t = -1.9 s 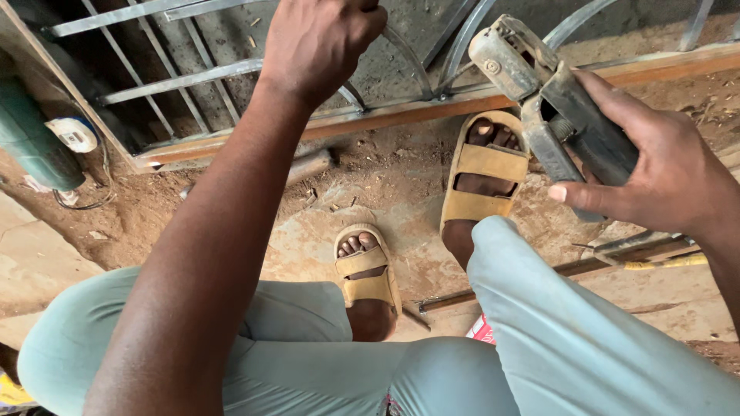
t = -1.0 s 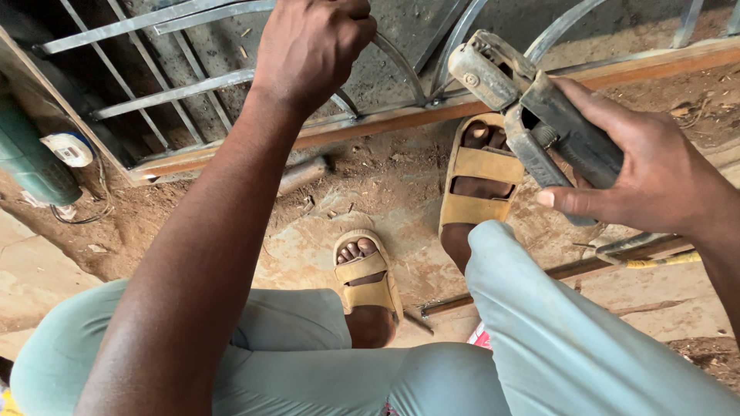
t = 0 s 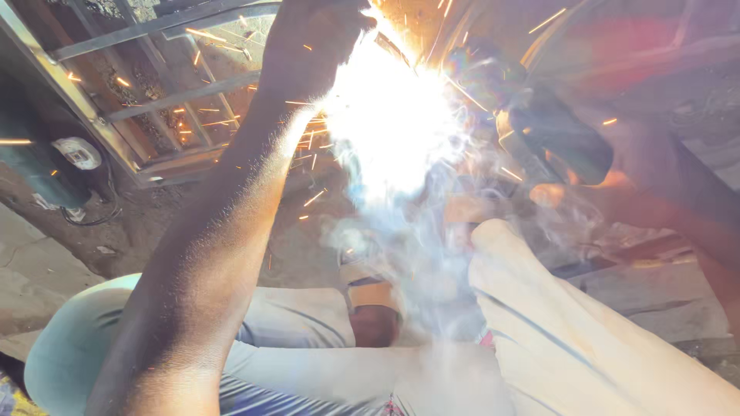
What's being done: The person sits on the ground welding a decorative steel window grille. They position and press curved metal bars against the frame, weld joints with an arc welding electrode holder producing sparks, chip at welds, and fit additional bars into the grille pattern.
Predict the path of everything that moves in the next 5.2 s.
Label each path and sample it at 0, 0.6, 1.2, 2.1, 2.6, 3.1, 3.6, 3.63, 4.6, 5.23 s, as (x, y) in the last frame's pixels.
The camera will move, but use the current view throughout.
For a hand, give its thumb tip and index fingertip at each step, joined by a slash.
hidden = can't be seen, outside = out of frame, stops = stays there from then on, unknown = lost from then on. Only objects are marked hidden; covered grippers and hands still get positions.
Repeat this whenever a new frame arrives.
welding electrode holder: (535, 116) (541, 127) (638, 90) (287, 14) (171, 45) (162, 52) (161, 64) (166, 62) outside (641, 331)
left hand: (364, 26)/(364, 24) (355, 22)/(360, 11) (351, 53)/(351, 50) (241, 71)/(171, 40) (302, 77)/(217, 37) (288, 70)/(224, 39) (296, 69)/(229, 41) (291, 64)/(217, 39) (663, 151)/(701, 127) (688, 216)/(697, 204)
right hand: (539, 200)/(532, 94) (546, 216)/(555, 92) (591, 196)/(636, 94) (314, 163)/outside (219, 135)/outside (199, 139)/(117, 15) (195, 146)/(121, 57) (196, 144)/(126, 58) outside outside

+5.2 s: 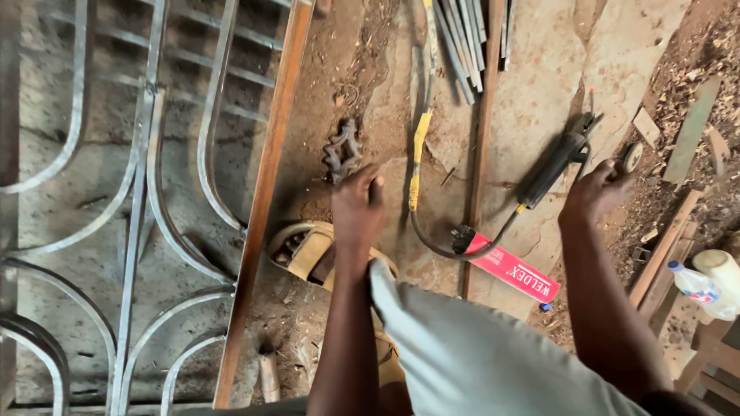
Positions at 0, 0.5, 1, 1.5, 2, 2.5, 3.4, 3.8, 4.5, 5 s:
curved steel bar: (509, 29) outside (509, 14) (338, 114) (137, 231) (100, 208) (123, 199) (118, 205) stops
left hand: (379, 178)/(377, 164) (319, 208)/(314, 195) (314, 222)/(300, 205) (234, 263)/(224, 241) (30, 316)/(59, 285) (2, 279)/(13, 288) (38, 258)/(63, 258) (36, 258)/(61, 257) (36, 262)/(63, 266) (32, 259)/(62, 259)
right hand: (609, 150)/(608, 149) outside (499, 2)/outside unknown

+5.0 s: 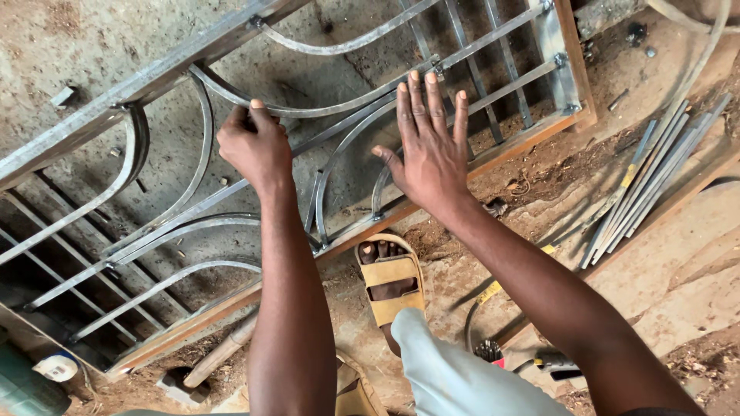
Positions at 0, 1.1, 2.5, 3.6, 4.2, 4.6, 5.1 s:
curved steel bar: (318, 112) (310, 112) (284, 122) (292, 115) (310, 112) (299, 110) (335, 123)
left hand: (254, 101)/(268, 119) (238, 105)/(208, 94) (222, 103)/(192, 96) (252, 99)/(227, 94) (263, 102)/(247, 95) (280, 89)/(253, 94) (342, 136)/(355, 113)
right hand: (375, 150)/(407, 86) (359, 153)/(386, 88) (283, 117)/(282, 98) (298, 114)/(301, 115) (511, 344)/(515, 330) (587, 403)/(575, 403) (605, 359)/(587, 356)

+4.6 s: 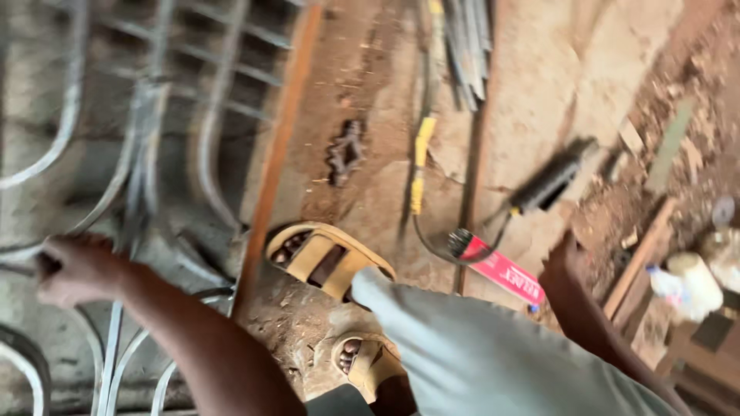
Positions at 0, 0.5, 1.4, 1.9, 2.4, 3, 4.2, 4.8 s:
welding electrode holder: (553, 178) (553, 178) (485, 94) (255, 86) (219, 111) (212, 106) (224, 101) (162, 164)
curved steel bar: (87, 222) (82, 224) (81, 216) (75, 219) (83, 213) (90, 211) (89, 212) (76, 232)
left hand: (39, 227)/(29, 249) (106, 225)/(87, 203) (86, 220)/(82, 206) (87, 221)/(77, 209) (92, 215)/(84, 207) (98, 214)/(87, 206) (96, 222)/(90, 207) (61, 267)/(58, 251)
right hand: (561, 221)/(558, 226) (547, 174)/(536, 181) (503, 97)/(468, 83) (216, 160)/(207, 100) (206, 179)/(183, 98) (198, 178)/(187, 97) (179, 193)/(168, 128) (125, 289)/(78, 207)

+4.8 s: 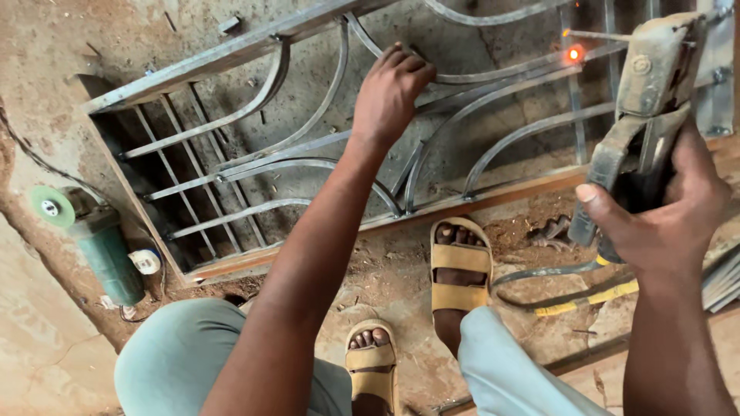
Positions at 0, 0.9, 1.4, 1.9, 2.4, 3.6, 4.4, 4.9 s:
welding electrode holder: (642, 133) (524, 14) (525, 4) (447, 26) (426, 57) (412, 53) (681, 71) (718, 229)
curved steel bar: (457, 79) (439, 79) (423, 73) (426, 76) (421, 82) hidden (455, 77) (455, 77)
left hand: (415, 83)/(430, 74) (409, 66)/(409, 76) (378, 66)/(360, 53) (391, 96)/(362, 55) (399, 96)/(379, 70) (402, 85)/(367, 53) (397, 92)/(352, 50) (430, 272)/(429, 247)
right hand: (584, 180)/(641, 109) (438, 35)/outside (442, 54)/outside (422, 80)/outside (406, 91)/(386, 21) (403, 91)/(375, 13) (529, 146)/(589, 98) (699, 302)/(705, 297)

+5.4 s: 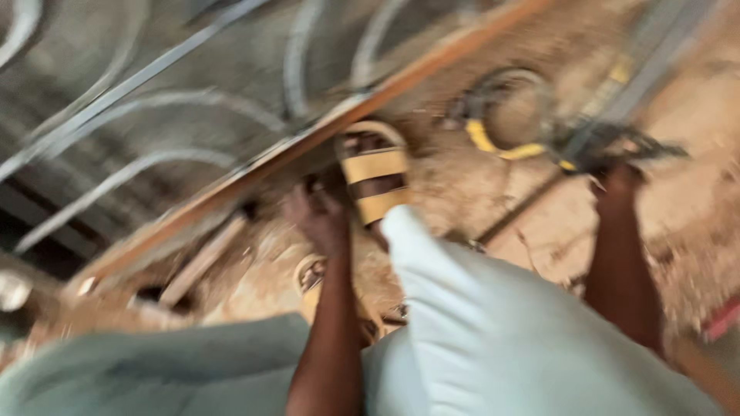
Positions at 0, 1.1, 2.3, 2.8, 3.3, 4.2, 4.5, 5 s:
welding electrode holder: (619, 147) (596, 160) (596, 160) (596, 160) (596, 160) hidden hidden hidden
curved steel bar: hidden hidden hidden hidden hidden outside (24, 82) (14, 84)
left hand: (319, 187)/(306, 183) (371, 163)/(368, 163) (415, 139)/(415, 129) (402, 95)/(399, 85) (335, 59)/(333, 34) (1, 93)/outside (9, 120)/(15, 103) (6, 118)/outside

